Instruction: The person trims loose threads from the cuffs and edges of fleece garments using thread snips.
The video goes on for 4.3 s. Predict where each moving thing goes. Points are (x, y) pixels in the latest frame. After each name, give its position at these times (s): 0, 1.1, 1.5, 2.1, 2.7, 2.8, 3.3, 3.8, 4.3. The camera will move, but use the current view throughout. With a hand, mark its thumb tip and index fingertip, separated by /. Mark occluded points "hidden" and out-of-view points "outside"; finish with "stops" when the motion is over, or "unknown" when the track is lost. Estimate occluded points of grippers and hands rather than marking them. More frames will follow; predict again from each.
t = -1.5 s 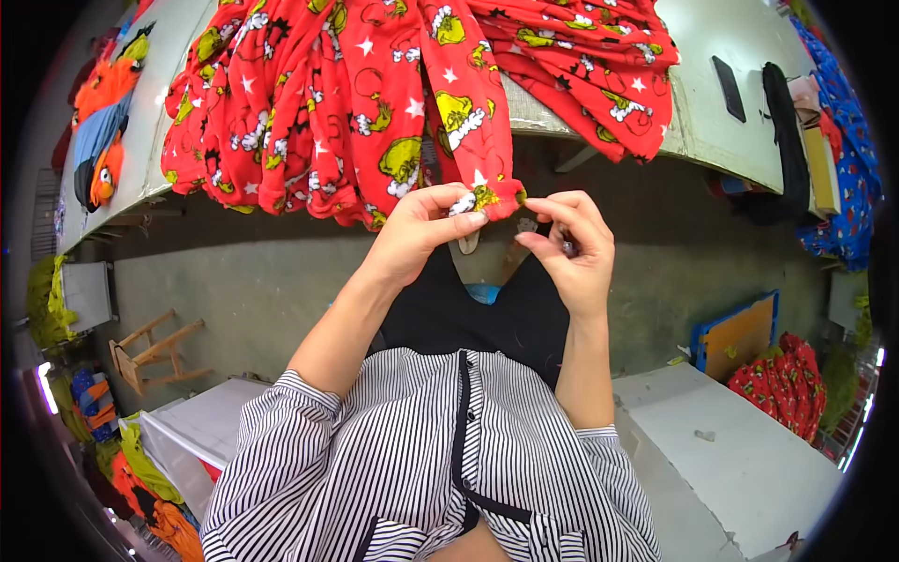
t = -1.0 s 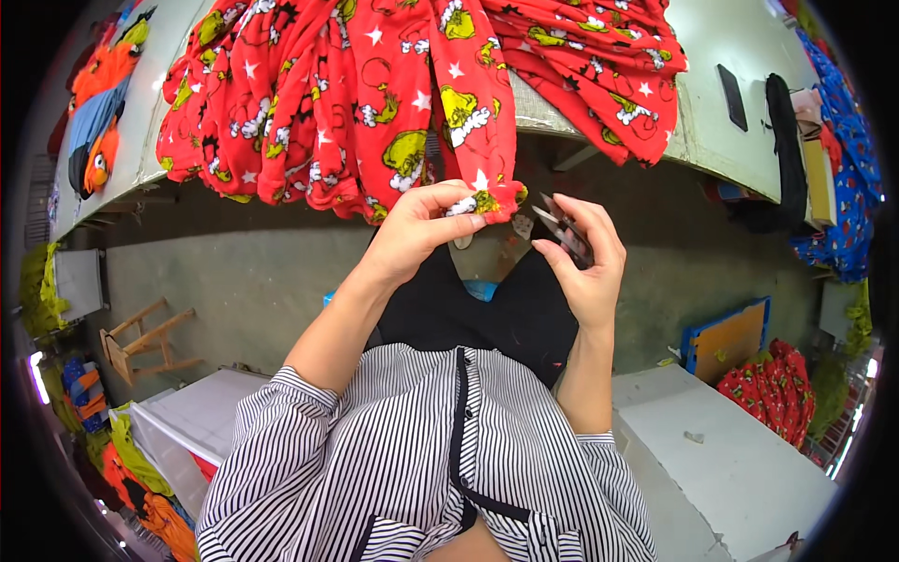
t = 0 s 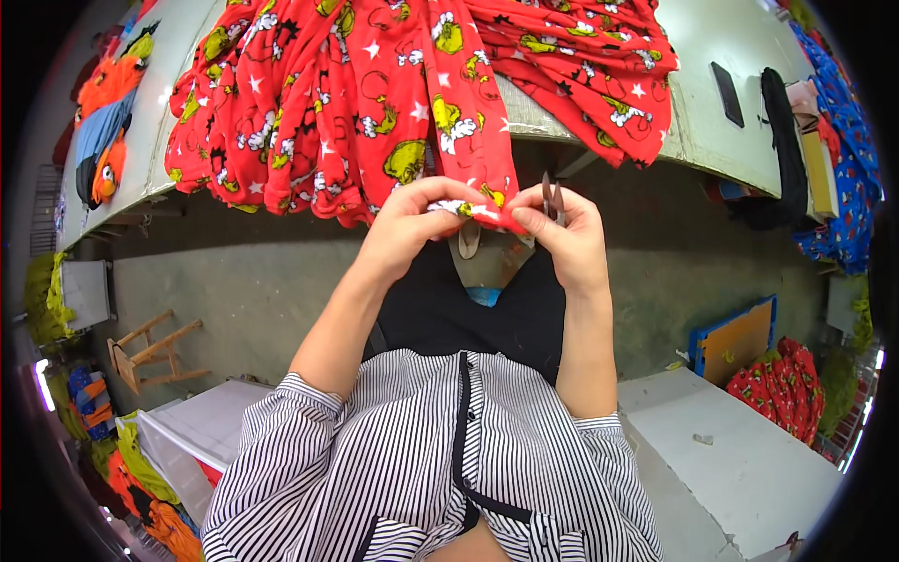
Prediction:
red patterned fleece garment: (438, 96) (463, 92) (420, 83) (413, 92) (413, 74) (414, 70) (412, 74) (419, 76) (420, 76)
metal thread snips: (553, 204) (652, 232) (571, 198) (549, 224) (485, 207) (485, 205) (497, 215) stops
left hand: (462, 214)/(474, 196) (422, 177)/(418, 153) (425, 185)/(433, 155) (444, 200)/(453, 179) (448, 193)/(450, 178) (453, 195)/(455, 180) (451, 197)/(456, 181) (448, 193)/(451, 172) unknown
right hand: (515, 212)/(514, 205) (612, 213)/(636, 210) (533, 195)/(528, 178) (528, 228)/(534, 200) (485, 224)/(489, 183) (483, 220)/(487, 180) (460, 206)/(461, 185) (493, 227)/(503, 186) (490, 227)/(507, 186)

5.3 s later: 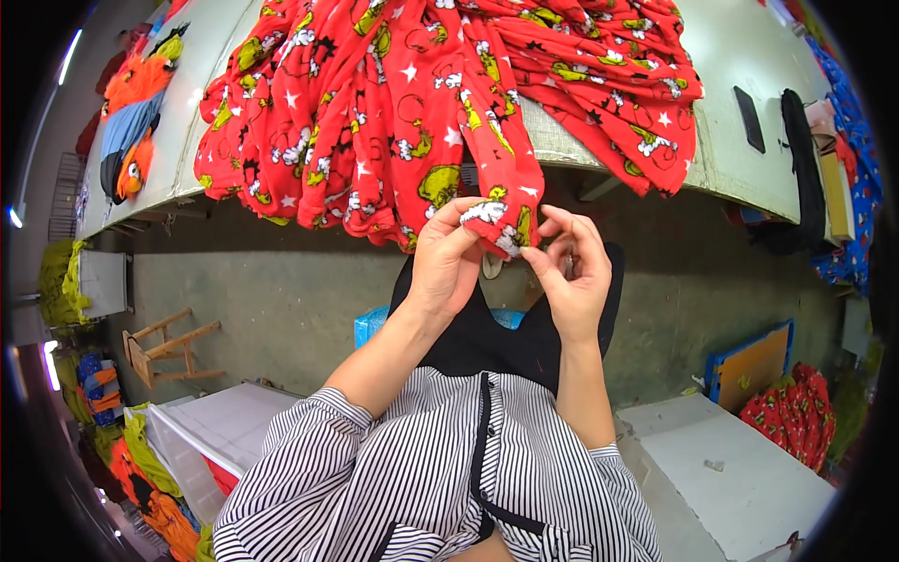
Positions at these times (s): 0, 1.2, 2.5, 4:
red patterned fleece garment: (461, 103) (463, 105) (468, 87) (438, 15)
metal thread snips: (566, 261) (547, 247) (536, 227) hidden
left hand: (478, 217)/(485, 199) (484, 211)/(490, 195) (480, 197)/(497, 197) (504, 210)/(513, 219)
right hand: (528, 249)/(541, 220) (537, 256)/(547, 221) (507, 217)/(512, 199) unknown

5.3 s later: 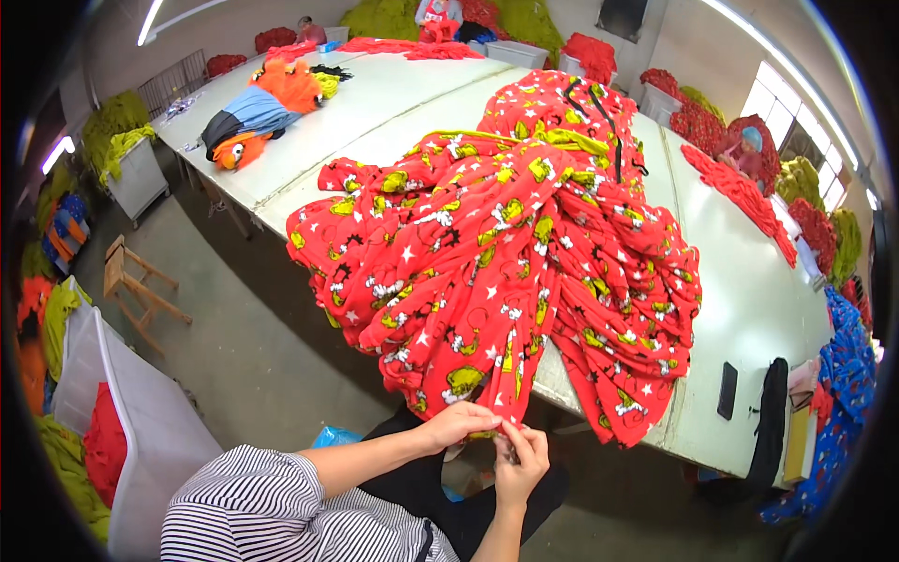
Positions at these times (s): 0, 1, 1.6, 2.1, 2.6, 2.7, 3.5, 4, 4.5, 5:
red patterned fleece garment: (528, 246) (518, 308) (520, 249) (523, 242) (525, 243) (536, 245) (510, 267) (513, 325) stops
metal thread snips: (511, 452) (531, 461) (524, 456) hidden hidden hidden (513, 457) (534, 453) (510, 448) (513, 449)
left hand: (500, 418)/(504, 431) (498, 399)/(507, 409) (504, 425)/(500, 431) (485, 432)/(484, 443) (495, 419)/(494, 434) (493, 420)/(492, 434) (495, 424)/(497, 436) (491, 399)/(502, 407) (494, 411)/(503, 418) (491, 409)/(501, 416)
right hand: (500, 439)/(508, 424) (505, 445)/(524, 432) (505, 438)/(510, 439) (486, 447)/(492, 447) (580, 312)/(584, 315) (605, 237)/(609, 240) (495, 443)/(502, 440) (516, 453)/(539, 434) (502, 452)/(517, 436) (504, 455)/(523, 436)

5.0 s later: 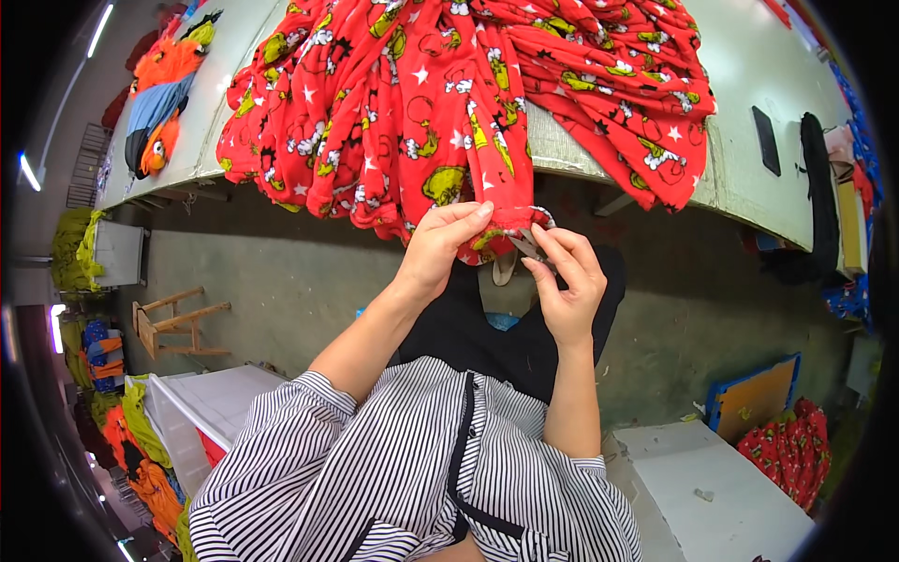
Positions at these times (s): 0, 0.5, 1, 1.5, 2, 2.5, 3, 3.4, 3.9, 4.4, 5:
red patterned fleece garment: (461, 98) (461, 97) (458, 96) (458, 95) (458, 91) (456, 99) (440, 48) (417, 18) (416, 18) (440, 16) (431, 13)
metal thread snips: (534, 249) (545, 257) (547, 260) (554, 258) (542, 248) (555, 248) (550, 209) (546, 185) (508, 228) (539, 236) (578, 238)
left hand: (483, 208)/(501, 211) (486, 208)/(502, 219) (486, 208)/(504, 217) (482, 211)/(502, 217) (481, 207)/(501, 212) (461, 232)/(460, 228) (503, 259)/(506, 225) (463, 221)/(454, 187) (471, 230)/(463, 201) (485, 146)/(457, 66) outside
right hand: (526, 260)/(538, 228) (514, 246)/(532, 220) (522, 256)/(536, 232) (522, 253)/(534, 228) (526, 253)/(536, 228) (536, 238)/(542, 236) (617, 197)/(623, 186) (529, 191)/(536, 175) (475, 236)/(485, 215) (512, 244)/(519, 225) (545, 232)/(565, 203)

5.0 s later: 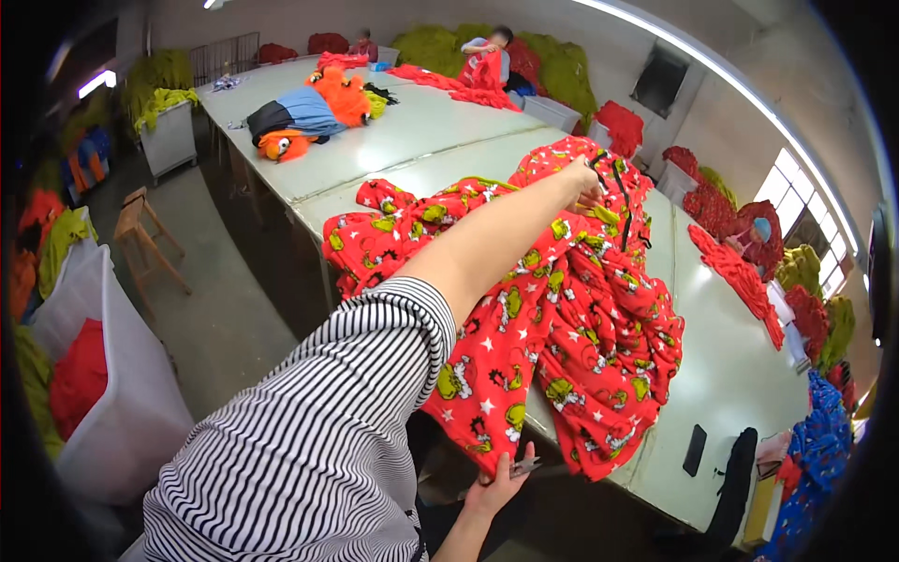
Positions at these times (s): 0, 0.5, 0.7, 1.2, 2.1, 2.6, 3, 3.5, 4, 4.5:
red patterned fleece garment: (534, 288) (527, 285) (527, 285) (528, 283) (521, 292) (514, 347) stops
metal thread snips: (523, 466) (517, 471) (525, 469) (523, 456) (530, 454) (534, 452) (504, 463) (498, 466) (507, 478) (502, 471)
left hand: (600, 195)/(581, 156) (573, 209)/(564, 171) (568, 241)/(570, 200) (591, 193)/(597, 172) (491, 442)/(509, 435) (484, 421)/(480, 428) stops
right hand: (506, 453)/(526, 443) (491, 461)/(512, 450) (503, 457)/(517, 453) (504, 445)/(514, 442) (500, 447)/(512, 443) (515, 444)/(519, 436) (481, 445)/(494, 439) (489, 471)/(510, 455) (484, 462)/(511, 447) (490, 472)/(511, 456)

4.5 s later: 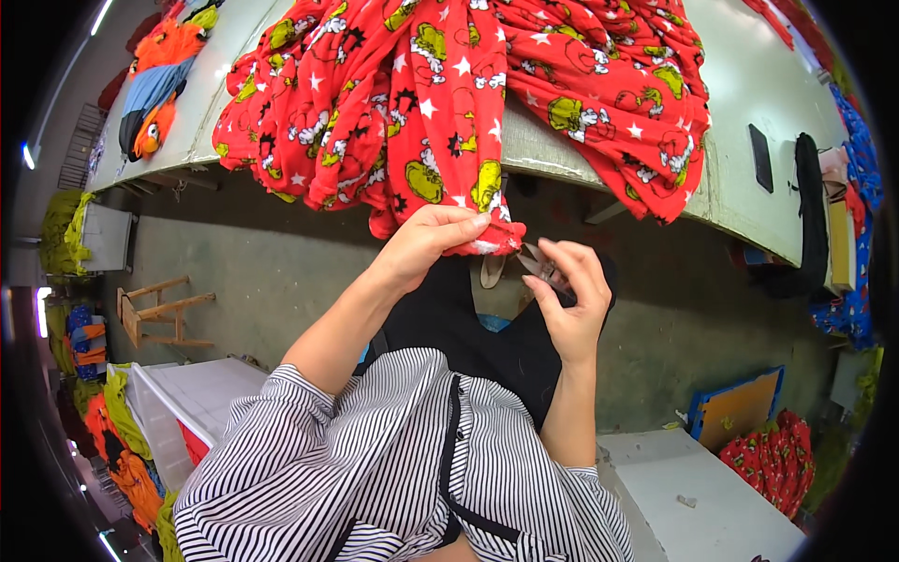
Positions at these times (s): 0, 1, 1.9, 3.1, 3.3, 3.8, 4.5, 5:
metal thread snips: (546, 270) (567, 290) (542, 263) (521, 269) (542, 284) (544, 279) (543, 282) (523, 269)
left hand: (482, 218)/(497, 226) (481, 218)/(496, 229) (484, 255)/(486, 236) (485, 250)/(485, 234) (484, 250)/(484, 235) (464, 241)/(453, 231) (483, 256)/(495, 231) (476, 258)/(485, 241)
right hand: (533, 278)/(547, 244) (522, 286)/(531, 272) (508, 263)/(513, 241) (512, 278)/(521, 249) (518, 281)/(531, 255) (525, 261)/(529, 247) (524, 269)/(528, 256) (519, 279)/(530, 244)

